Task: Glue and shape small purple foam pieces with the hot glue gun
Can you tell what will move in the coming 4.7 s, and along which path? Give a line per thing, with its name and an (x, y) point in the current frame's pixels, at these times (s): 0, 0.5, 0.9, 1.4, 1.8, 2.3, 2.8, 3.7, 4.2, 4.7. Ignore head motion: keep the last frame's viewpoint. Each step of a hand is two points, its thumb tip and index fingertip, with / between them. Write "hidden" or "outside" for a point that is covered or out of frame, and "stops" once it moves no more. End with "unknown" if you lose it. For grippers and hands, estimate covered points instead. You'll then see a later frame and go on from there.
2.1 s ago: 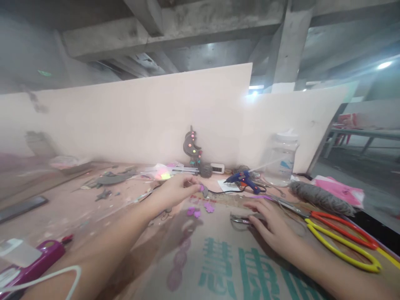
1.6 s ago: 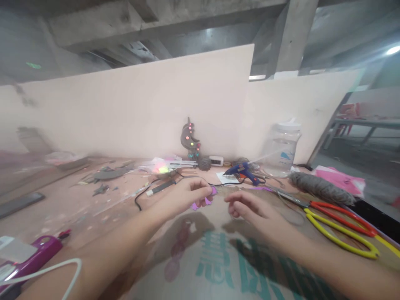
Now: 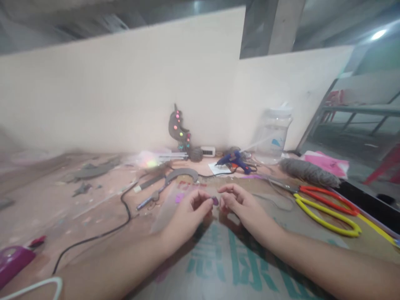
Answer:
small metal thread snips: hidden hidden hidden hidden hidden (230, 199) (243, 167) (229, 189) (225, 196) (225, 198)
short grey yarn strand: (228, 208) (228, 208) (228, 208) (228, 208) (228, 208) (228, 208) (231, 184) hidden hidden hidden
left hand: (215, 197)/(210, 202) (218, 197)/(210, 201) (208, 188)/(205, 202) (213, 191)/(217, 195) (216, 200)/(214, 205) (216, 200)/(211, 205) (216, 201)/(213, 205) (214, 200)/(212, 206) (216, 202)/(214, 209) (215, 205)/(216, 209)
right hand: (220, 189)/(219, 192) (214, 200)/(214, 200) (216, 200)/(215, 202) (214, 204)/(216, 209) (219, 193)/(220, 201) (240, 197)/(238, 191) (244, 172)/(239, 174) (234, 194)/(224, 188) (232, 199)/(222, 195) (231, 202)/(222, 197)

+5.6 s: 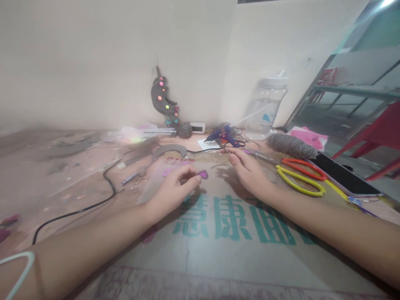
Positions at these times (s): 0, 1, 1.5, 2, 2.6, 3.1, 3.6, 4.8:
dark purple foam piece: (204, 174) (210, 187) (211, 180) (185, 152) (174, 161) stops
small metal thread snips: (229, 151) (208, 173) stops
left hand: (204, 177)/(201, 181) (206, 189)/(204, 194) (208, 184)/(208, 186) (179, 156)/(177, 162) (162, 156)/(167, 156) (167, 163)/(174, 162) (165, 167)/(166, 165) (163, 167)/(161, 168)
right hand: (229, 155)/(221, 151) (212, 182)/(210, 186) (212, 179)/(214, 184) (212, 182)/(210, 186) (209, 185)/(207, 188) stops

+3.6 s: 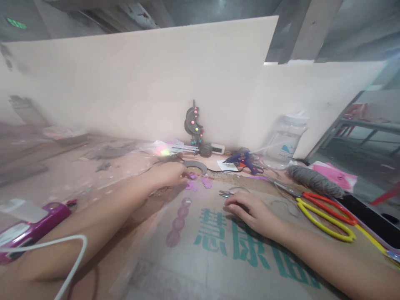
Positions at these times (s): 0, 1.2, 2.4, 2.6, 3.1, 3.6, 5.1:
left hand: (188, 180)/(188, 178) (186, 180)/(184, 181) (190, 186)/(194, 185) (189, 185)/(193, 185) (188, 184)/(193, 184) (187, 180)/(183, 182) (236, 195)/(229, 206)
right hand: (229, 205)/(226, 209) (229, 206)/(226, 209) (228, 208)/(225, 211) (228, 208)/(226, 212) (229, 208)/(226, 212) (228, 208)/(225, 211) (245, 186)/(243, 183)

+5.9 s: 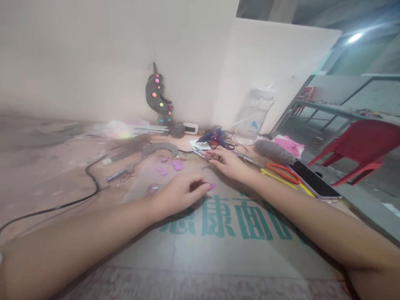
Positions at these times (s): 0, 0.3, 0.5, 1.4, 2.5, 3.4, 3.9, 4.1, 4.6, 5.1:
small light purple foam piece: (212, 186) (211, 186) (210, 186) (205, 174) (206, 184) stops
short grey yarn strand: hidden hidden hidden hidden (210, 169) (209, 174) (208, 175) (209, 174) (211, 178) hidden
left hand: (210, 185)/(207, 193) (209, 184)/(207, 194) (210, 184)/(208, 195) (206, 173)/(199, 184) (202, 177)/(204, 171) (204, 174)/(204, 183) (206, 180)/(201, 182) stops
right hand: (210, 158)/(206, 152) (247, 166)/(222, 179) (250, 168)/(225, 185) (218, 162)/(213, 159) (220, 167)/(217, 171) (217, 170)/(214, 176) (216, 169)/(213, 174) (216, 170)/(209, 171) (205, 184)/(197, 172) (211, 177)/(209, 182)

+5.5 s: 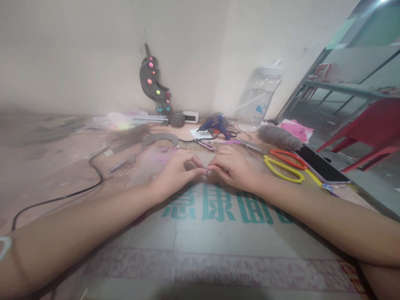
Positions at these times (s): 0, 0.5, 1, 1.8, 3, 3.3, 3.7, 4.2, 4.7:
right hand: (209, 166)/(214, 173) (204, 187)/(199, 156) (210, 168)/(205, 168) (210, 172)/(211, 175) (211, 168)/(208, 170) (210, 169)/(210, 171) (209, 169)/(212, 172) (207, 170)/(202, 164) (211, 167)/(207, 170)

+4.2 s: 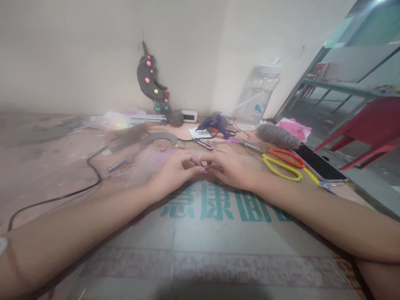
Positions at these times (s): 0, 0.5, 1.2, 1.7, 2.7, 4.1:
right hand: (205, 169)/(201, 163) (210, 166)/(206, 169) (210, 165)/(210, 170) (214, 161)/(206, 155) (216, 160)/(209, 161) (213, 161)/(207, 159)

